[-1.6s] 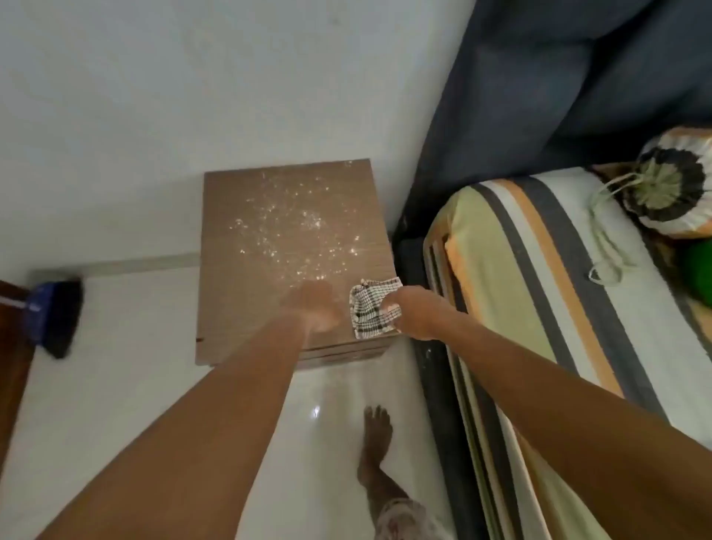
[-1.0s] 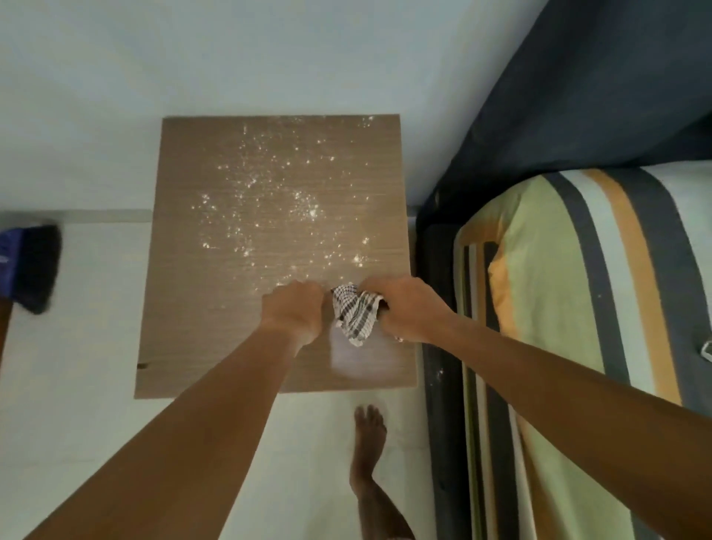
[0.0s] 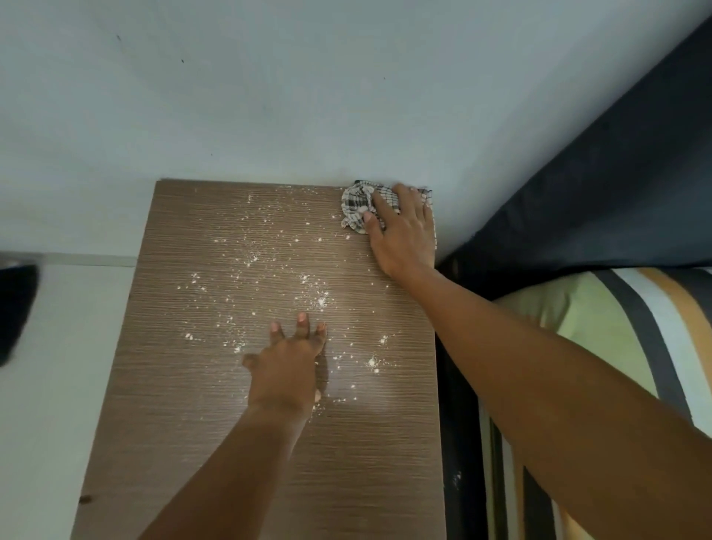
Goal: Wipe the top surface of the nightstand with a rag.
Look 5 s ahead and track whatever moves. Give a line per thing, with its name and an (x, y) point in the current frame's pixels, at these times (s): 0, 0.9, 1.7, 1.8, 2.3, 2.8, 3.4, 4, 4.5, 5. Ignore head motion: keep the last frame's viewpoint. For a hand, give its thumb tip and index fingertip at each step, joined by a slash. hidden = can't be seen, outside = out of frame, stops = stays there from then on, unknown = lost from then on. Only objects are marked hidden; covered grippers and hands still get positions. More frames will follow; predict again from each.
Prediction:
black-and-white checkered rag: (376, 206) (378, 462) outside outside (380, 229) (353, 242) (352, 510) outside (329, 228) (291, 204)
left hand: (313, 391)/(321, 317) (326, 441)/(323, 422) (318, 496)/(316, 454) (318, 495)/(314, 447) (303, 399)/(308, 368) (311, 395)/(306, 345) (291, 475)/(284, 422) (273, 499)/(279, 455) (248, 381)/(250, 342) (244, 361)/(241, 322)
right hand: (370, 214)/(378, 192) (371, 481)/(369, 434) outside outside/(390, 505) (397, 227)/(389, 203) (365, 248)/(355, 228) (358, 527)/(348, 488) outside/(338, 501) (349, 222)/(340, 197) (296, 209)/(293, 188)

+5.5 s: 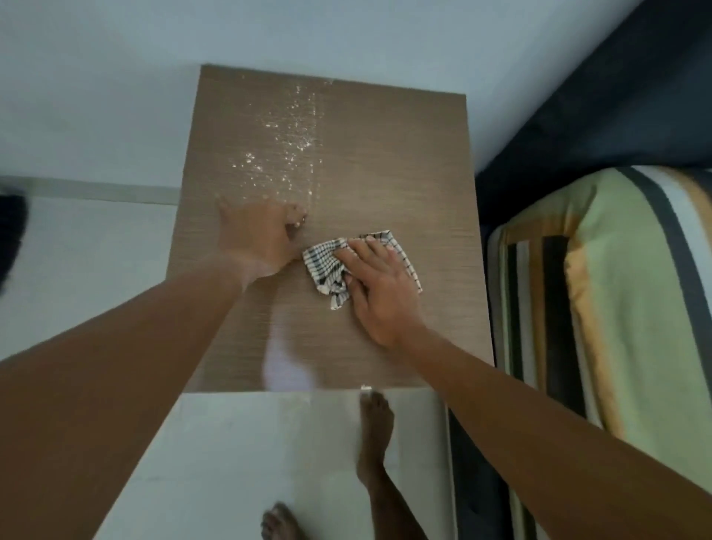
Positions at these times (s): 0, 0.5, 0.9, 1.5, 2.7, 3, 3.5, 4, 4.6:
black-and-white checkered rag: (347, 265) (337, 400) (305, 447) (315, 102) (279, 336) (255, 390) (253, 348) (242, 62) (209, 179)
left hand: (312, 240)/(304, 213) (299, 313)/(282, 278) (298, 324)/(281, 296) (248, 251)/(241, 225) (236, 288)/(233, 258) (224, 315)/(218, 291) (230, 328)/(225, 315) (223, 238)/(205, 207) (212, 229)/(187, 206)
right hand: (351, 276)/(340, 251) (355, 408)/(331, 390) (340, 445)/(316, 422) (343, 102)/(324, 71) (286, 344)/(277, 318) (268, 400)/(259, 376) (283, 353)/(265, 326) (251, 55)/(243, 36) (215, 186)/(201, 169)

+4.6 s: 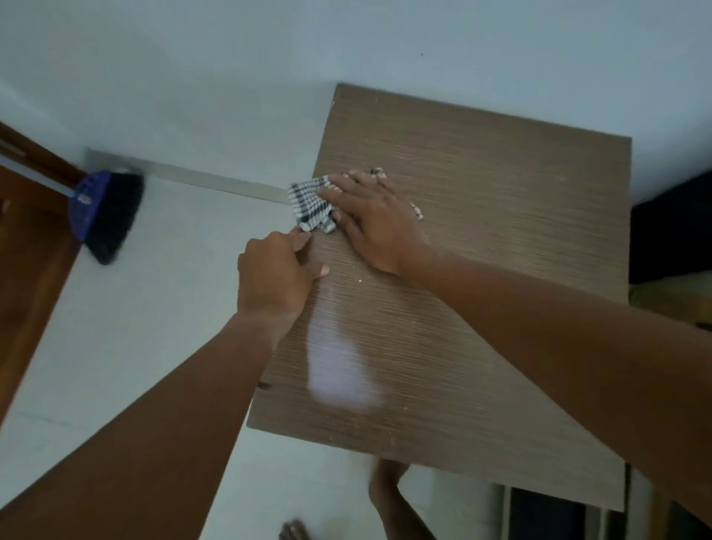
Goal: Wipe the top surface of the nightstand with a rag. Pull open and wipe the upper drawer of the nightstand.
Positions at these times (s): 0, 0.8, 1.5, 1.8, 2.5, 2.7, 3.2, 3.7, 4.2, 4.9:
black-and-white checkered rag: (332, 202) (289, 436) (451, 427) (502, 289) (484, 413) (593, 439) (261, 406) (351, 454) outside (456, 467)
left hand: (331, 259)/(308, 229) (252, 436)/(258, 406) (362, 454)/(359, 415) (375, 449)/(371, 376) (301, 424)/(271, 386) (302, 439)/(265, 389) (246, 432)/(258, 405) (310, 484)/(293, 433) (406, 492)/(377, 448) (322, 443)/(320, 424)
right hand: (338, 212)/(324, 189) (301, 451)/(283, 425) (480, 459)/(478, 413) (510, 312)/(517, 280) (484, 441)/(494, 398) (573, 464)/(613, 443) (258, 428)/(265, 388) (386, 463)/(352, 450) outside (447, 483)/(462, 460)

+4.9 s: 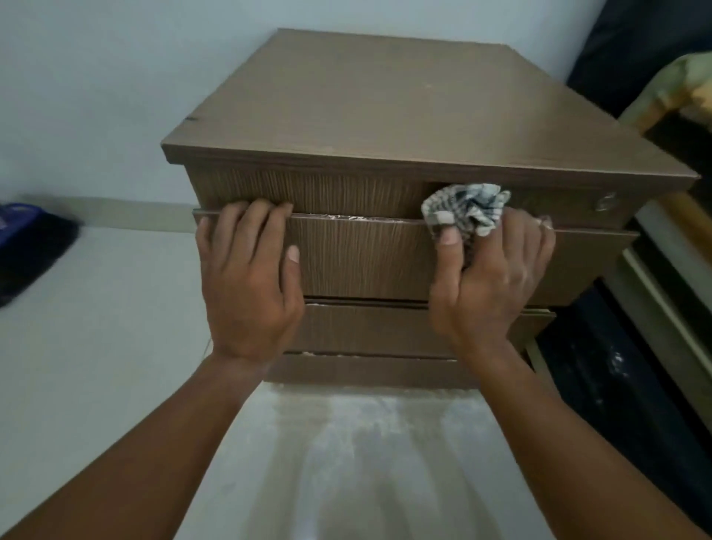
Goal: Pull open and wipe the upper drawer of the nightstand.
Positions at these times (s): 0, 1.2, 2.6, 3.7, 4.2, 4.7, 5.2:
black-and-white checkered rag: (466, 212) (598, 256) (226, 289) (564, 275) (504, 327) (442, 349) (465, 279)
upper wooden drawer: (389, 259) (405, 327) (406, 345) (400, 340) (417, 351) (394, 311) (393, 319)
left hand: (283, 238)/(277, 202) (452, 273)/(425, 266) (101, 285)/(175, 262) (424, 307)/(397, 245) (409, 324)/(407, 241) (329, 332)/(324, 261) (346, 325)/(353, 296)
right hand: (462, 225)/(472, 223) (639, 266)/(611, 270) (186, 292)/(163, 261) (532, 308)/(567, 264) (534, 336)/(505, 320) (465, 333)/(451, 326) (458, 303)/(471, 265)

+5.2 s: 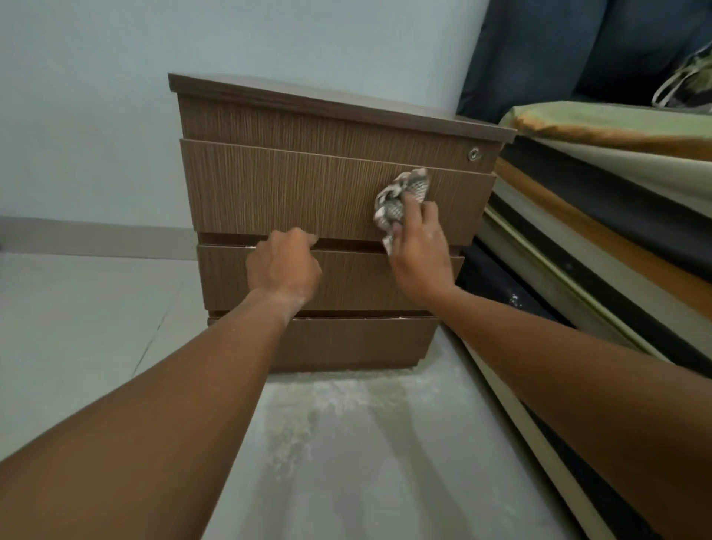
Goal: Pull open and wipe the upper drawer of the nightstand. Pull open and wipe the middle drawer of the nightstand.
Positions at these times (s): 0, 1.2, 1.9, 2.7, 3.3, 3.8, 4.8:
black-and-white checkered rag: (400, 202) (458, 257) (332, 320) (386, 258) (241, 249) (227, 307) (424, 277)
middle wooden drawer: (332, 282) (341, 290) (342, 290) (344, 292) (357, 293) (350, 293) (338, 288)
left hand: (309, 251)/(314, 231) (336, 255)/(316, 267) (335, 254)/(314, 263) (334, 245)/(315, 276) (167, 215)/(207, 249) (187, 234)/(206, 251) (321, 249)/(318, 254)
right hand: (398, 221)/(404, 192) (450, 274)/(465, 255) (345, 316)/(341, 316) (373, 291)/(366, 253) (248, 267)/(227, 239) (237, 348)/(210, 327) (411, 302)/(417, 271)

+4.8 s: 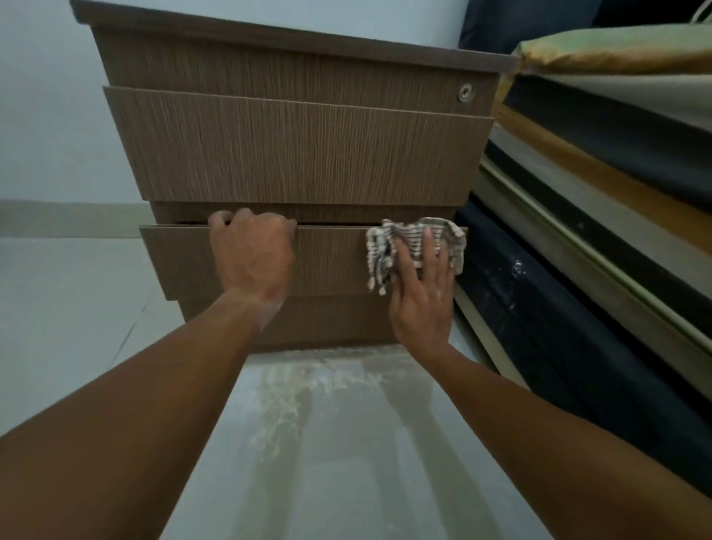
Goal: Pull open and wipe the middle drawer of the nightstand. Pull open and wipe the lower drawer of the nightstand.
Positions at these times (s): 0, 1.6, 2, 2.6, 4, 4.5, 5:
black-and-white checkered rag: (412, 247) (366, 317) (447, 296) (349, 348) (218, 299) (250, 342) (276, 337)
lower wooden drawer: (317, 323) (309, 335) (313, 329) (308, 329) (299, 330) (286, 335) (285, 336)
left hand: (286, 218)/(286, 224) (280, 308)/(282, 313) (279, 299)/(279, 301) (279, 303)/(282, 303) (159, 277)/(178, 300) (199, 309)/(209, 306) (181, 309)/(185, 320)
right hand: (397, 275)/(403, 240) (369, 320)/(367, 303) (445, 310)/(447, 309) (350, 350)/(366, 363) (213, 326)/(181, 309) (264, 363)/(240, 360) (292, 354)/(254, 345)

